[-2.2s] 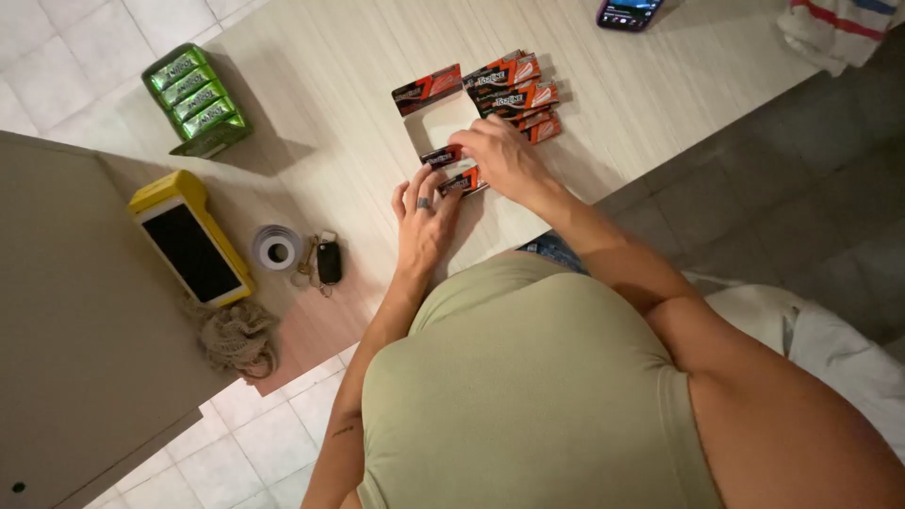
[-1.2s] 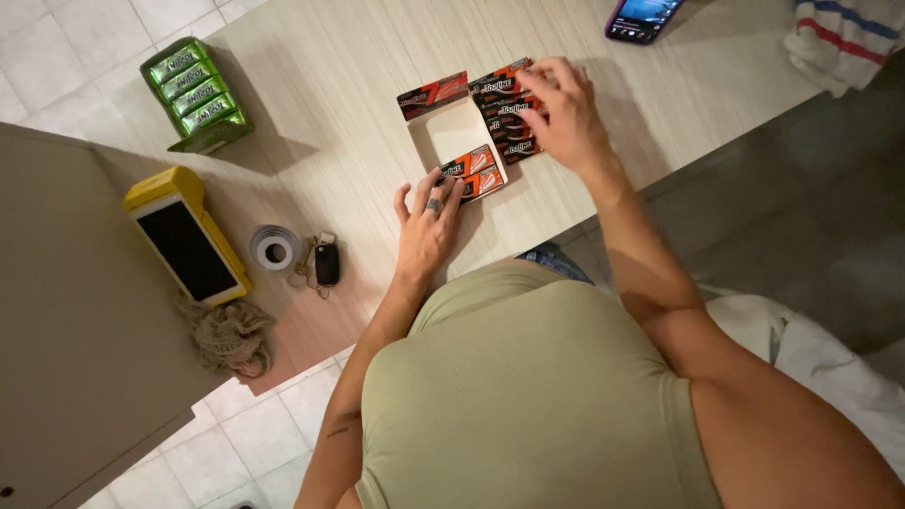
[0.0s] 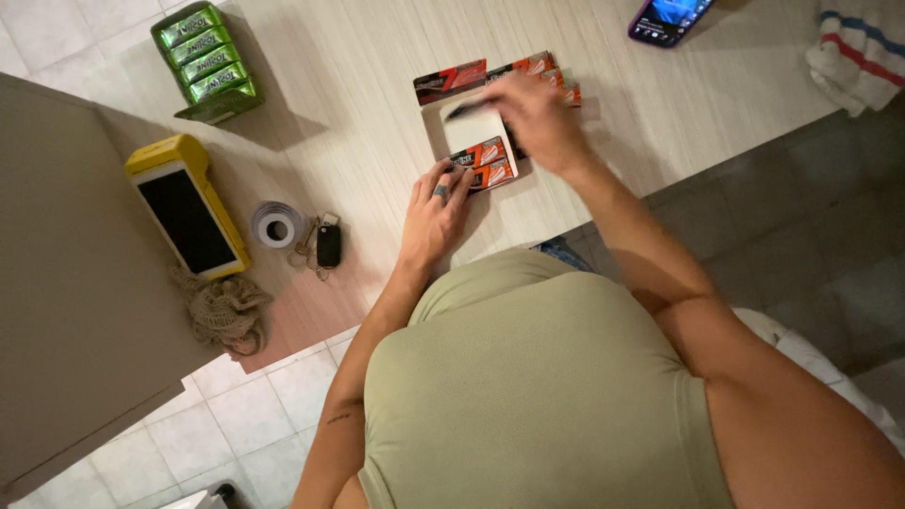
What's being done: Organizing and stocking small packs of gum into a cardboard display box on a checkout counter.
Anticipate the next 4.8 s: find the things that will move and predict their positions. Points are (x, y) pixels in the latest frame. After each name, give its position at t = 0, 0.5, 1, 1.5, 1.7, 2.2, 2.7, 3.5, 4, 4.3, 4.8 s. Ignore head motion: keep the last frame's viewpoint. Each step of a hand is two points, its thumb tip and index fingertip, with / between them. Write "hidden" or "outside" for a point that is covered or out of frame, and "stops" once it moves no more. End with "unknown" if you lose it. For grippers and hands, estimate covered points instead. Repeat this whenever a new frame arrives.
black and orange gum pack: (475, 106) (469, 137) stops
black and orange gum pack: hidden hidden hidden hidden (529, 94) (530, 90) (451, 114) (454, 113) stops
right hand: (493, 105)/(483, 96) (499, 123)/(476, 130) (501, 131)/(467, 123) (540, 103)/(541, 78) (540, 98)/(539, 78) (533, 105)/(543, 80) (458, 117)/(441, 105) (460, 134)/(449, 114) (481, 143)/(456, 122) (495, 108)/(486, 96) (526, 98)/(526, 70)

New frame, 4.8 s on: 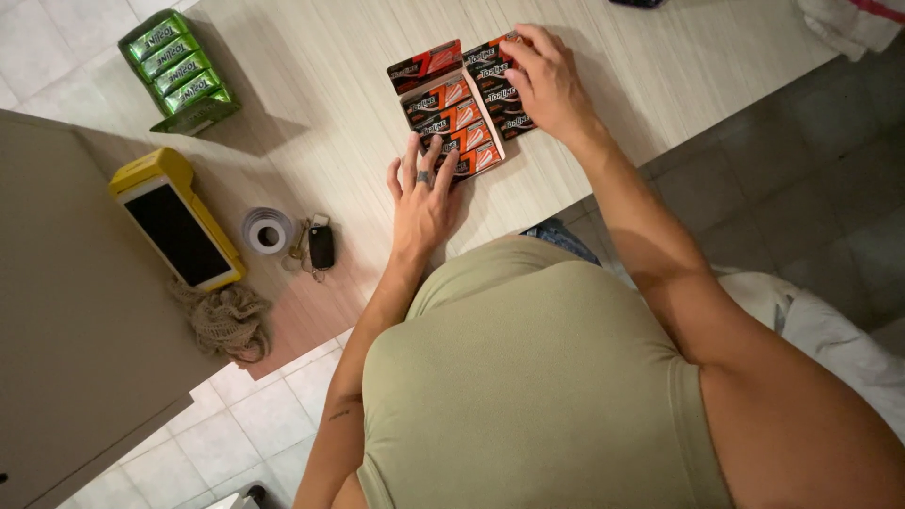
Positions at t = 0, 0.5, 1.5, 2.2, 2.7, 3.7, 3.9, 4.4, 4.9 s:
black and orange gum pack: hidden (509, 69) (466, 154) stops
black and orange gum pack: hidden hidden hidden hidden (509, 91) (449, 137) stops
left hand: (459, 183)/(454, 154) (455, 184)/(454, 153) (456, 177)/(448, 150) (451, 179)/(454, 177) (442, 179)/(448, 179) (439, 176)/(448, 182) (444, 175)/(454, 166) (446, 177)/(456, 161) (442, 179)/(458, 155)
right hand: (506, 75)/(503, 45) (516, 86)/(509, 39) (464, 152)/(459, 146) (472, 128)/(477, 124) (515, 104)/(508, 74) (449, 138)/(441, 137) (450, 142)/(437, 133) (507, 79)/(499, 54) (514, 85)/(503, 51)

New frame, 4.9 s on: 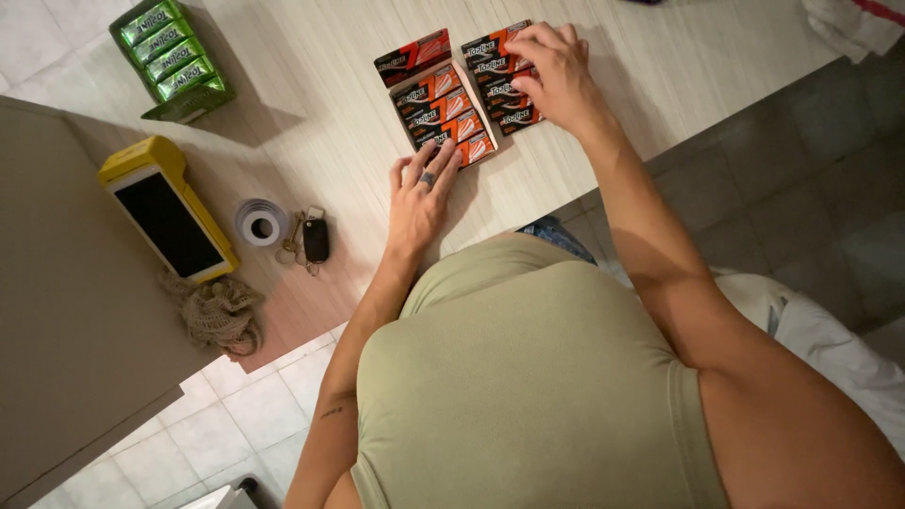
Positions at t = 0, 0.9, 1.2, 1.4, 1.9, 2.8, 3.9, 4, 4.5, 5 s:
black and orange gum pack: (506, 65) (436, 119) (438, 122) (440, 123) (438, 119) stops
black and orange gum pack: hidden hidden hidden hidden hidden hidden (511, 97) (510, 95) (424, 91) (424, 94)
right hand: (515, 82)/(505, 47) (444, 114)/(427, 108) (464, 107)/(437, 112) (451, 119)/(440, 116) (441, 120)/(433, 108) (461, 125)/(446, 120) (519, 110)/(520, 88) (517, 103)/(522, 93) (434, 84)/(411, 87) (435, 90)/(412, 82)

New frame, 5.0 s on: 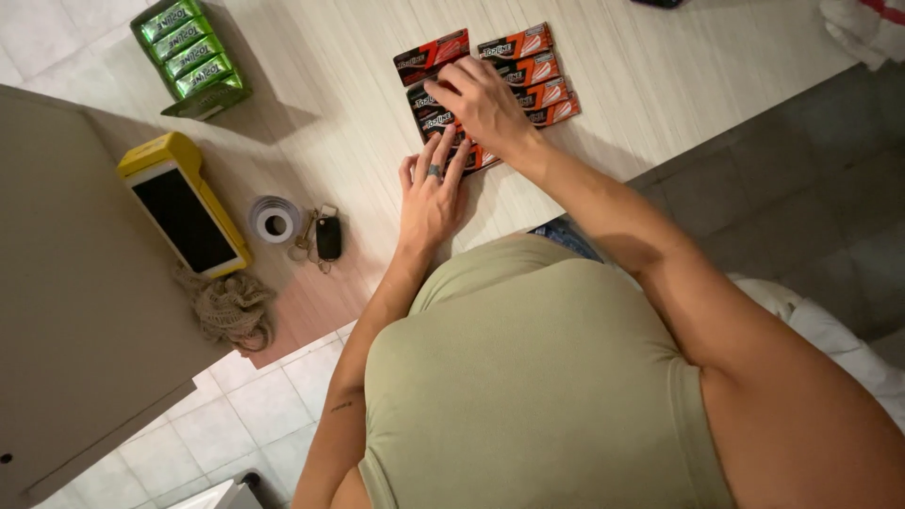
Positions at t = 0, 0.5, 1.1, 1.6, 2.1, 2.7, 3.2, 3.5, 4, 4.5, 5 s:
black and orange gum pack: hidden hidden (516, 52) (471, 138) (472, 153) stops
black and orange gum pack: hidden hidden hidden hidden hidden hidden hidden (520, 69) (519, 73) (461, 133) (461, 136)
left hand: (455, 175)/(465, 140) (458, 178)/(465, 142) (458, 175)/(466, 142) (463, 176)/(456, 150) (457, 176)/(468, 169) (462, 175)/(468, 168) (459, 174)/(470, 160) stops
right hand: (450, 89)/(428, 81) (479, 81)/(468, 80) (524, 59)/(512, 30) (474, 145)/(463, 132) (481, 151)/(471, 143) (510, 100)/(504, 86) (531, 68)/(512, 44) (524, 70)/(516, 56) (519, 72)/(524, 64) (464, 125)/(460, 122) (470, 130)/(455, 124)

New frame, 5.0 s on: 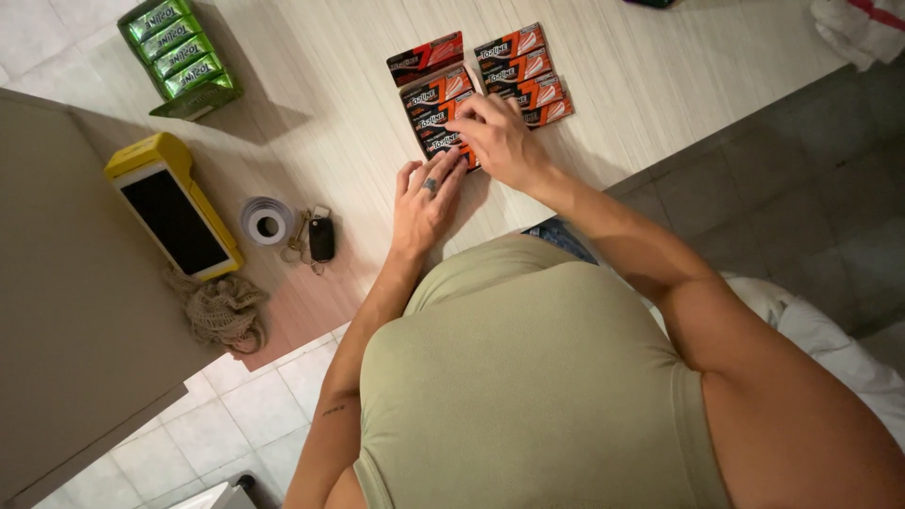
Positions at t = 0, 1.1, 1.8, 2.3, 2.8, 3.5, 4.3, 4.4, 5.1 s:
black and orange gum pack: (509, 45) (509, 45) (509, 45) (509, 51) (445, 120) stops
black and orange gum pack: (516, 69) (516, 69) (516, 69) (516, 69) (516, 69) (516, 69) (516, 69) (514, 74) (479, 58)
left hand: (450, 176)/(464, 161) (456, 177)/(465, 162) (455, 178)/(462, 160) (456, 178)/(462, 162) (455, 177)/(462, 161) (457, 176)/(463, 161) (471, 178)/(440, 131) stops
right hand: (463, 133)/(448, 127) (468, 160)/(448, 137) (508, 61)/(498, 16) (512, 47)/(504, 43) (451, 116)/(435, 114) (452, 108)/(436, 110) (528, 85)/(519, 56) (529, 83)/(523, 46) (489, 57)/(496, 52)

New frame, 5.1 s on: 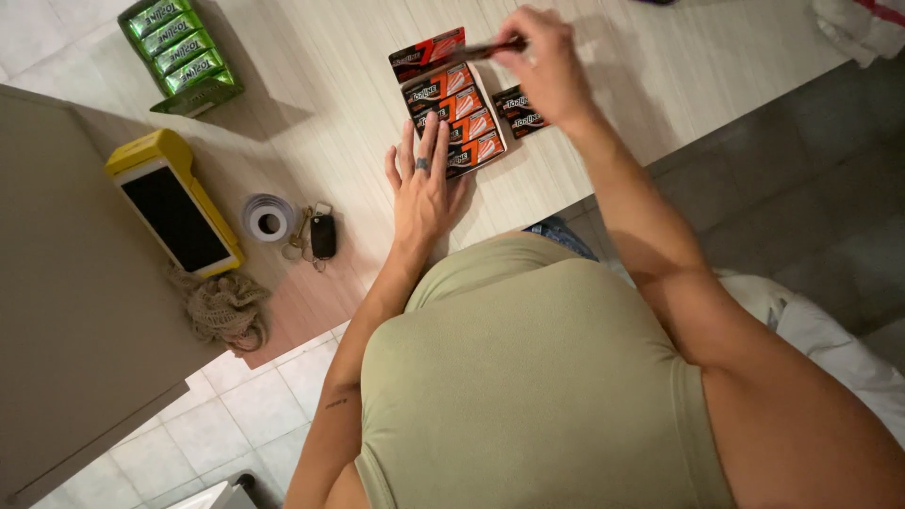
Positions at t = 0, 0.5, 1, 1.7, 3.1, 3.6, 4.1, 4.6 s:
black and orange gum pack: (484, 51) (437, 82) stops
black and orange gum pack: (526, 99) (526, 99) (526, 99) (530, 95) (471, 155) stops
black and orange gum pack: hidden hidden hidden hidden (532, 91) (532, 91) (529, 97) (458, 124)
left hand: (469, 172)/(442, 126) (468, 173)/(443, 124) (467, 171)/(444, 125) (457, 174)/(467, 155) (456, 169)/(461, 174) (459, 173)/(460, 177) (451, 176)/(462, 174) (456, 176)/(466, 163)
right hand: (493, 51)/(500, 45) (449, 77)/(441, 69) (456, 78)/(445, 77) (552, 111)/(546, 87) (485, 145)/(472, 138) (553, 111)/(551, 75) (546, 98)/(551, 84) (470, 118)/(470, 112)

